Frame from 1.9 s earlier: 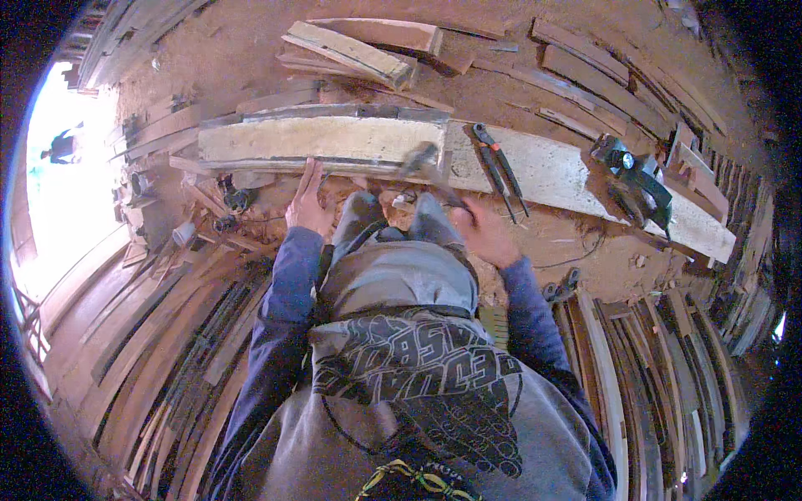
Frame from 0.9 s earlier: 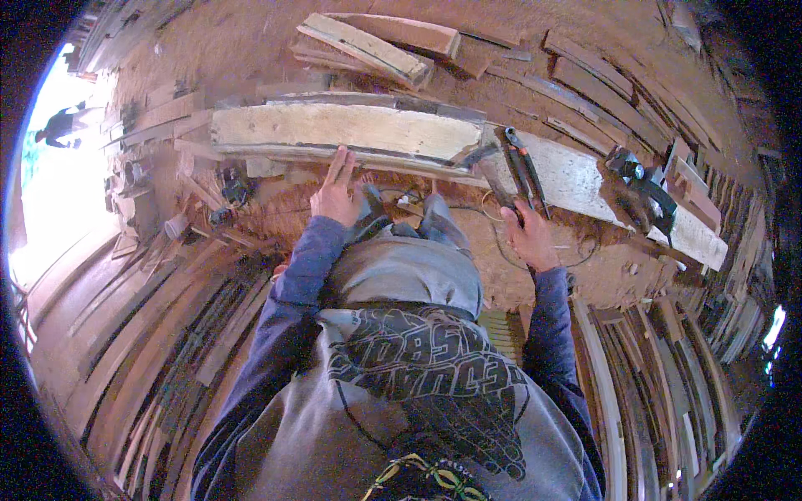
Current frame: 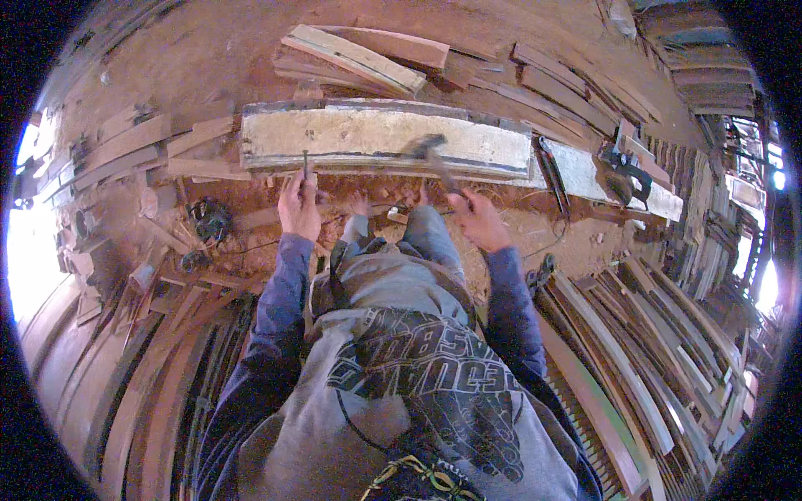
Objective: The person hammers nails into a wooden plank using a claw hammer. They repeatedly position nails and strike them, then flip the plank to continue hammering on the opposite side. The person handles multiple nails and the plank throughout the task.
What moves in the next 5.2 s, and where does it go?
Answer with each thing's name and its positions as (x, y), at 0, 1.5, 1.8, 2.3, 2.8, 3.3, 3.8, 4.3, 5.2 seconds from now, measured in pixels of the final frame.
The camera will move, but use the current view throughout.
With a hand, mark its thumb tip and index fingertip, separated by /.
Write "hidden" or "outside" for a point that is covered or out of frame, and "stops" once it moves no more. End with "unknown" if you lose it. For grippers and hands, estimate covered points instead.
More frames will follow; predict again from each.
claw hammer: (445, 175) (484, 192) (493, 199) (484, 195) (510, 180) (523, 175) (563, 203) (497, 185) (536, 177)
long metal nail: (306, 165) (429, 142) (431, 146) (436, 148) (456, 145) stops
left hand: (310, 178)/(309, 168) (426, 150)/(431, 143) (429, 154)/(432, 146) (423, 156)/(437, 148) (452, 150)/(460, 142) (453, 148)/(454, 142) (449, 152)/(454, 146) stops
right hand: (456, 199)/(459, 199) (484, 235)/(491, 222) (474, 232)/(493, 214) (480, 242)/(499, 221) (507, 218)/(522, 199) (517, 216)/(534, 199) (537, 218)/(558, 201) (516, 216)/(529, 200) (523, 212)/(537, 195)

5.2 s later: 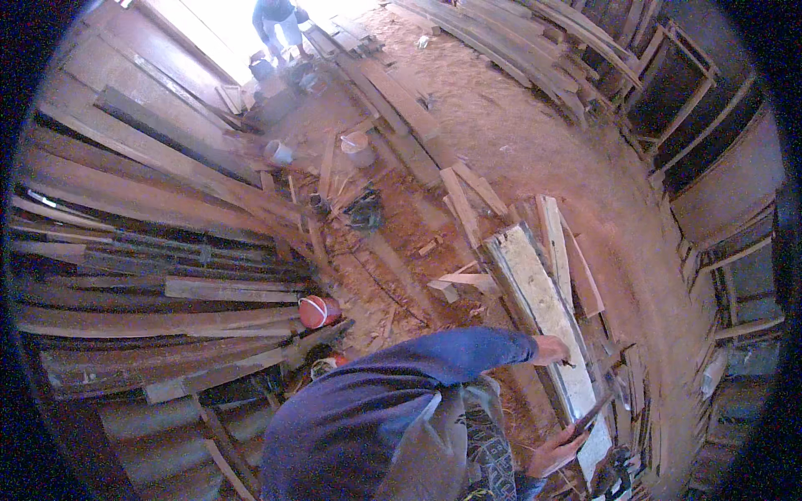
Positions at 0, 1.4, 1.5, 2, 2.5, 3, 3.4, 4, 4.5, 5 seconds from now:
claw hammer: (591, 415) (572, 402) (573, 400) (566, 410) (581, 395) (577, 384) (565, 376) (592, 385) (595, 397) (601, 387)
long metal nail: (566, 363) (558, 338) (560, 340) (547, 343) (549, 337) (555, 339) stops
left hand: (555, 365)/(561, 362) (556, 321)/(553, 321) (559, 326)/(555, 327) (537, 334)/(538, 331) (538, 321)/(543, 322) (543, 323)/(542, 323) (545, 321)/(550, 319) (541, 322)/(549, 323) stops
right hand: (567, 426)/(579, 426) (557, 420)/(564, 420) (556, 419)/(564, 417) (549, 425)/(556, 425) (556, 417)/(560, 410) (555, 409)/(561, 405) (549, 401)/(555, 398) (566, 401)/(573, 398) (568, 403)/(577, 398) (580, 402)/(586, 397)

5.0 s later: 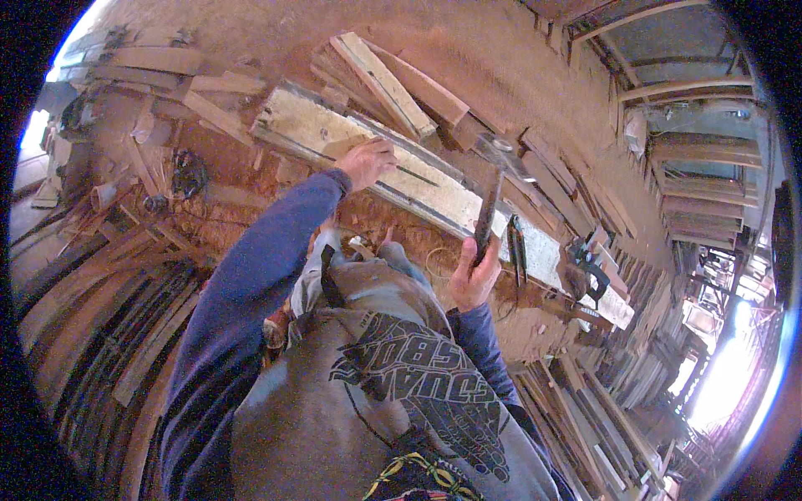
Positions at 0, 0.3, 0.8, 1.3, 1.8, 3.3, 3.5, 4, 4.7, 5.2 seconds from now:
claw hammer: (489, 207) (467, 212) (443, 211) (456, 218) (456, 209) (445, 213) (442, 209) (470, 245) (461, 270) (449, 278)
long metal nail: (415, 175) (414, 174) (412, 175) (407, 175) (410, 171) (408, 170) (405, 165) (396, 179) (423, 181) (415, 291)
left hand: (385, 167)/(389, 166) (387, 168)/(389, 167) (383, 168)/(390, 165) (378, 166)/(385, 162) (374, 164)/(385, 157) (377, 169)/(387, 158) (379, 161)/(385, 154) (402, 173)/(400, 165) (426, 187)/(425, 182) (412, 296)/(416, 291)
right hand: (470, 238)/(478, 226) (455, 246)/(464, 236) (443, 246)/(455, 238) (448, 252)/(456, 252) (449, 245)/(458, 242) (438, 246)/(451, 243) (437, 244)/(449, 243) (455, 274)/(454, 274) (447, 297)/(446, 295) (423, 299)/(426, 300)

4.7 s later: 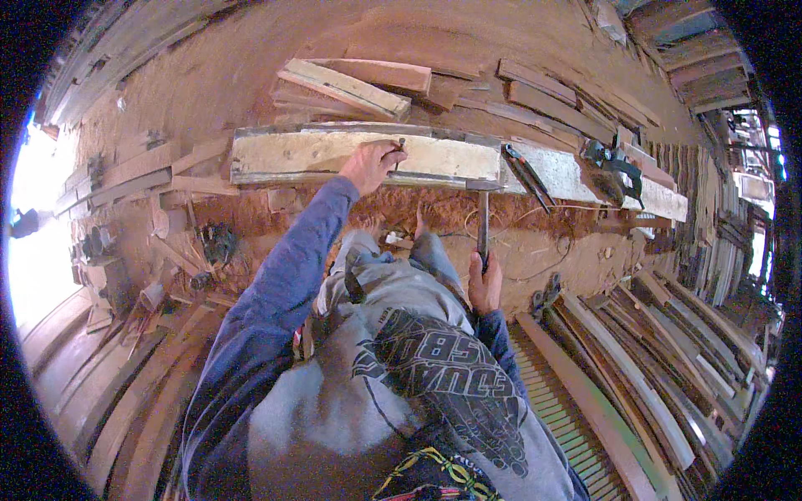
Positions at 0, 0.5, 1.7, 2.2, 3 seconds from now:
claw hammer: (484, 223) (472, 235) (406, 342) (431, 342) (421, 325)
long metal nail: (399, 154) (436, 261) hidden hidden hidden
left hand: (403, 159)/(402, 155) (435, 267)/(438, 261) (537, 495)/(583, 482) (493, 393)/(501, 383) (476, 373)/(480, 365)
right hand: (476, 255)/(477, 254) (447, 266)/(453, 266) (421, 343)/(418, 337) (438, 350)/(440, 343) (416, 344)/(410, 344)

